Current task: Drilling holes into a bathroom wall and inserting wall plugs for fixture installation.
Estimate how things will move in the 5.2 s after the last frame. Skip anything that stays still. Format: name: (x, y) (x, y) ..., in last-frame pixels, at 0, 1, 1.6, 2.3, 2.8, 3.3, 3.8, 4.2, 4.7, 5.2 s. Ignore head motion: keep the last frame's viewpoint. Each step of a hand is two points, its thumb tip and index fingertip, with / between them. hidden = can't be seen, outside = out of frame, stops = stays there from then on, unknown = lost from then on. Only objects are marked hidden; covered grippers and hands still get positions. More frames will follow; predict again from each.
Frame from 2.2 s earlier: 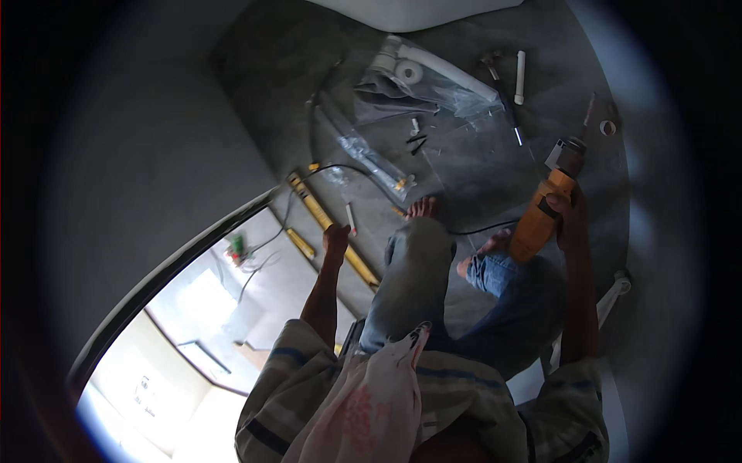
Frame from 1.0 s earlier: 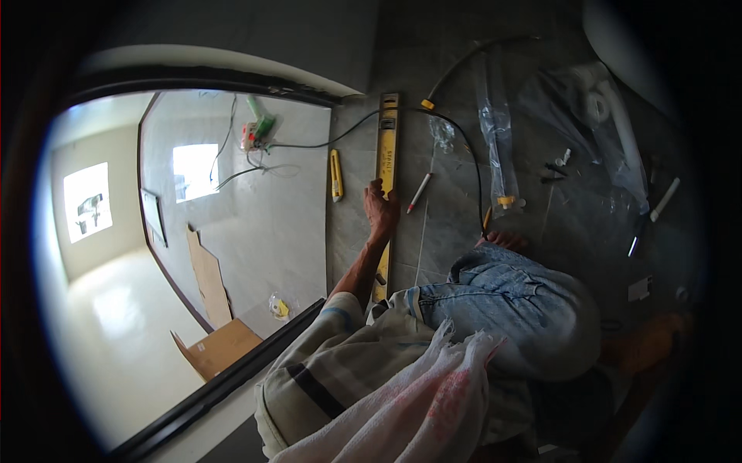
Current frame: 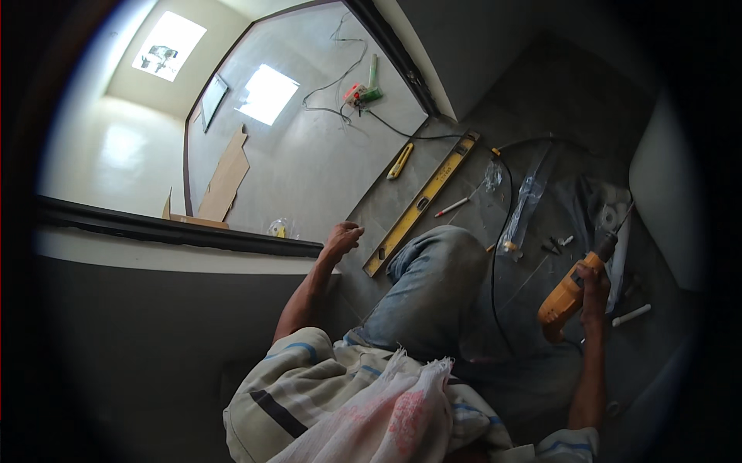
orange electric drill: (574, 289) (505, 256) (481, 203) (481, 203) (481, 203) (481, 203) (481, 203) (501, 257) (482, 248) (479, 275)
red and white extension socket box: (354, 94) (351, 97) (384, 154) (393, 158) (391, 172) (415, 164) (374, 119) stops
black power cord with plug: (359, 105) (350, 109) (369, 155) (372, 160) (368, 174) (372, 173) (387, 184) (459, 178) (445, 187) (445, 187)
small metal chuck key: hidden (369, 126) hidden hidden hidden hidden (372, 216) (420, 166) (426, 168) (426, 168)
left hand: (364, 228)/(360, 229) (353, 108)/(355, 112) (380, 169)/(382, 165) (379, 173)/(377, 170) (374, 180)/(373, 176) (377, 183)/(377, 179) (391, 191)/(395, 184) (461, 187)/(468, 177) (499, 238)/(511, 235) (494, 247)/(506, 244)
right hand: (587, 268)/(588, 262) (513, 250)/(525, 253) (391, 141)/(409, 142) (379, 164)/(391, 165) (375, 168)/(392, 171) (403, 158)/(416, 160) (456, 131)/(480, 134) (512, 234)/(536, 242) (491, 237)/(515, 244) (499, 258)/(503, 263)

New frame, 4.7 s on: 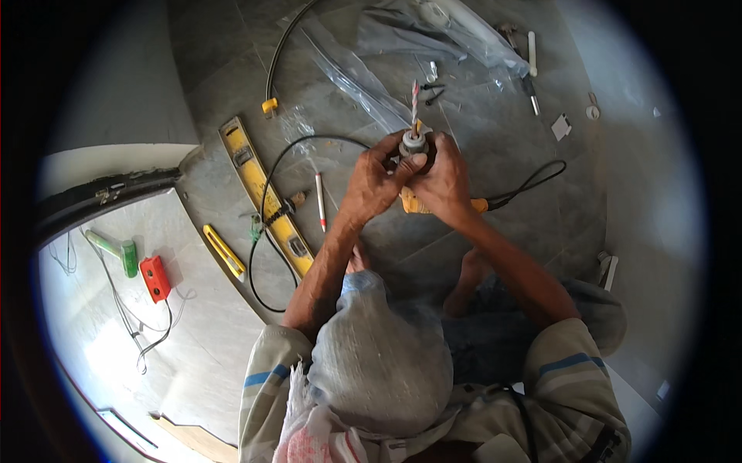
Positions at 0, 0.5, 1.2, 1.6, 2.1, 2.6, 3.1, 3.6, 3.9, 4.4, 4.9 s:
orange electric drill: (419, 189) (435, 204) (430, 210) (427, 208) (422, 214) (428, 219) (426, 224) (427, 231) (426, 229) (449, 222) (442, 215)
black power cord with plug: (291, 204) (291, 204) (291, 204) (291, 204) (318, 196) (353, 180) (352, 178) (353, 180) (347, 177) (360, 166) (346, 167)
small metal chuck key: (252, 235) (252, 235) (252, 235) (299, 224) (364, 210) (395, 190) (396, 194) (390, 200) (384, 202) hidden hidden
left hand: (423, 159)/(415, 139) (415, 170)/(409, 152) (236, 245)/(232, 237) (238, 240)/(237, 235) (364, 217)/(361, 212) (391, 187)/(395, 189) (392, 183)/(397, 188) (384, 190)/(392, 197) (376, 173)/(385, 201) (396, 159)/(397, 184) (400, 157)/(393, 163)
right hand: (400, 169)/(427, 140) (424, 169)/(428, 165) (411, 176)/(421, 170) (410, 177)/(414, 169) (406, 190)/(405, 176) (412, 190)/(412, 177) (407, 201)/(411, 183) (405, 206)/(410, 187) (401, 202)/(397, 189) (405, 163)/(399, 166) (398, 181)/(395, 171)

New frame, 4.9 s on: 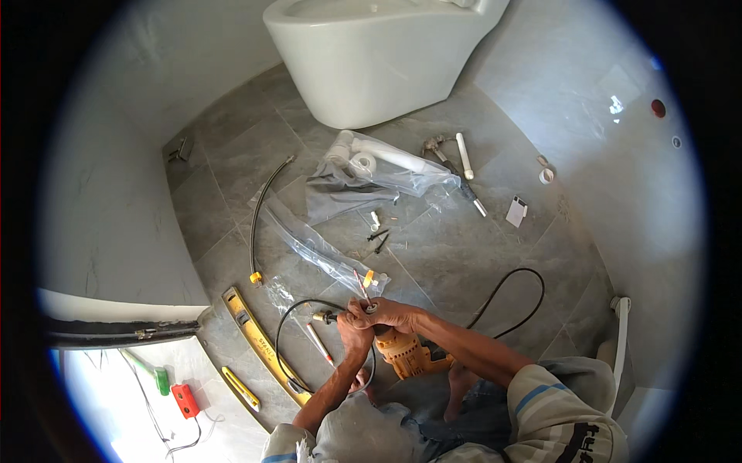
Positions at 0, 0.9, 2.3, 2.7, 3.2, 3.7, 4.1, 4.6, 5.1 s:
orange electric drill: (397, 346) (406, 346) (401, 353) (398, 355) (399, 353) (407, 361) (406, 351) stops
black power cord with plug: (325, 317) (338, 308) (323, 307) (324, 312) (332, 311) (331, 314) (332, 311) (327, 314) (319, 311)
left hand: (362, 302)/(362, 307) (380, 303)/(376, 291) (358, 325)/(366, 341) (357, 326)/(364, 341) (367, 325)/(371, 340) (345, 308)/(367, 338) (359, 299)/(371, 315) (374, 309)/(371, 308) (371, 309)/(370, 308)
right hand: (355, 327)/(356, 317) (368, 319)/(371, 311) (376, 349)/(373, 317) (374, 351)/(372, 319) (376, 334)/(365, 322) (365, 334)/(370, 322) (377, 305)/(373, 305) (365, 326)/(366, 320) (363, 335)/(371, 322)

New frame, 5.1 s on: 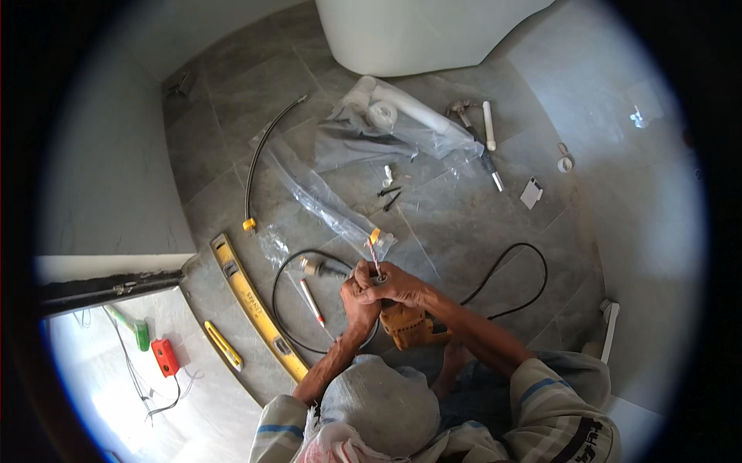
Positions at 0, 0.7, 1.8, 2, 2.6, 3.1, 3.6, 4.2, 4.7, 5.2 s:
black power cord with plug: (315, 269) (320, 287) (322, 275) (319, 275) (320, 272) (320, 277) (319, 279) (313, 298) (314, 288) (321, 287)
left hand: (372, 272)/(370, 271) (380, 276)/(374, 269) (356, 294)/(367, 305) (357, 293)/(369, 304) (359, 292)/(367, 307) (343, 273)/(365, 301) (357, 273)/(362, 292) (350, 279)/(358, 282) (362, 277)/(363, 277) (369, 268)/(371, 271)
right hand: (363, 302)/(373, 288) (364, 296)/(372, 283) (378, 300)/(369, 280) (376, 311)/(375, 280) (367, 304)/(366, 294) (362, 303)/(362, 293) (369, 284)/(350, 288) (353, 306)/(351, 300) (356, 299)/(358, 290) (361, 297)/(369, 286)

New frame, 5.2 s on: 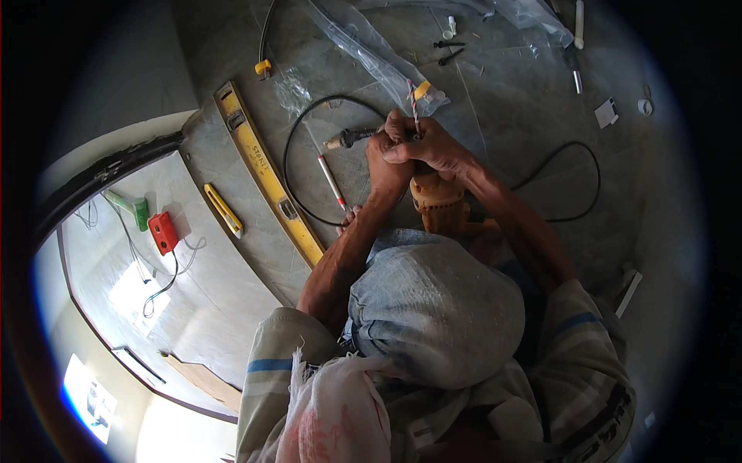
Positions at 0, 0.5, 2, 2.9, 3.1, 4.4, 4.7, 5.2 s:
orange electric drill: (436, 194) (437, 186) (439, 193) (436, 208) (435, 203) (443, 205) (439, 222) (439, 213)
black power cord with plug: (341, 140) (345, 125) (350, 109) (336, 129) stops
small metal chuck key: hidden hidden (403, 154) (403, 168) (397, 170) (402, 164) hidden hidden
left hand: (406, 124)/(407, 128) (413, 126)/(410, 124) (398, 151)/(399, 158) (398, 164)/(402, 176) (384, 165)/(391, 175) (387, 156)/(398, 169) (372, 143)/(394, 171) (385, 144)/(382, 169)
right hand: (391, 158)/(404, 146) (394, 157)/(408, 143) (421, 168)/(415, 139) (420, 176)/(403, 159) (423, 171)/(406, 157) (406, 161)/(405, 158) (385, 172)/(390, 161) (390, 162)/(384, 152)

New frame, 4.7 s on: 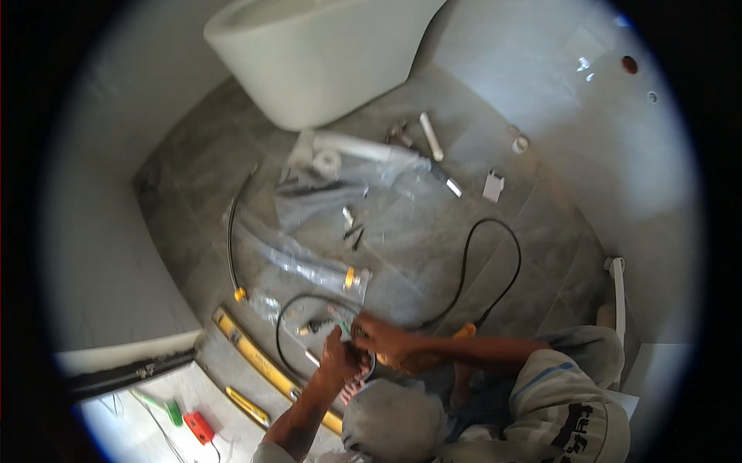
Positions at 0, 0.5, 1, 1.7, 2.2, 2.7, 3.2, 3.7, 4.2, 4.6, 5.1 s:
orange electric drill: (412, 359) (407, 352) (402, 347) (409, 344) (408, 345) (409, 342) (399, 351) (402, 317) (411, 308) (365, 353) (350, 343)
black power cord with plug: (311, 328) (311, 326) (308, 328) (309, 323) (309, 320) (320, 314) (318, 315) (289, 376) (198, 435) (207, 433) (219, 445)
small metal chuck key: hidden hidden hidden hidden hidden hidden (343, 329) (282, 399) (238, 447) hidden hidden
left hand: (339, 327)/(362, 340) (346, 324)/(351, 342) (337, 322)/(349, 335) (341, 336)/(341, 341) (352, 344)/(346, 337) (354, 330)/(352, 326) (340, 332)/(352, 335) (284, 386)/(270, 388) (200, 425)/(208, 435) (212, 428)/(206, 430) (221, 434)/(217, 435)
right hand: (354, 343)/(355, 334) (349, 336)/(346, 330) (330, 332)/(341, 352) (334, 345)/(341, 344) (334, 346)/(338, 340) (336, 338)/(336, 333) (376, 345)/(377, 322) (384, 287)/(389, 278) (390, 274)/(400, 257) (330, 308)/(331, 282) (248, 403)/(231, 390)

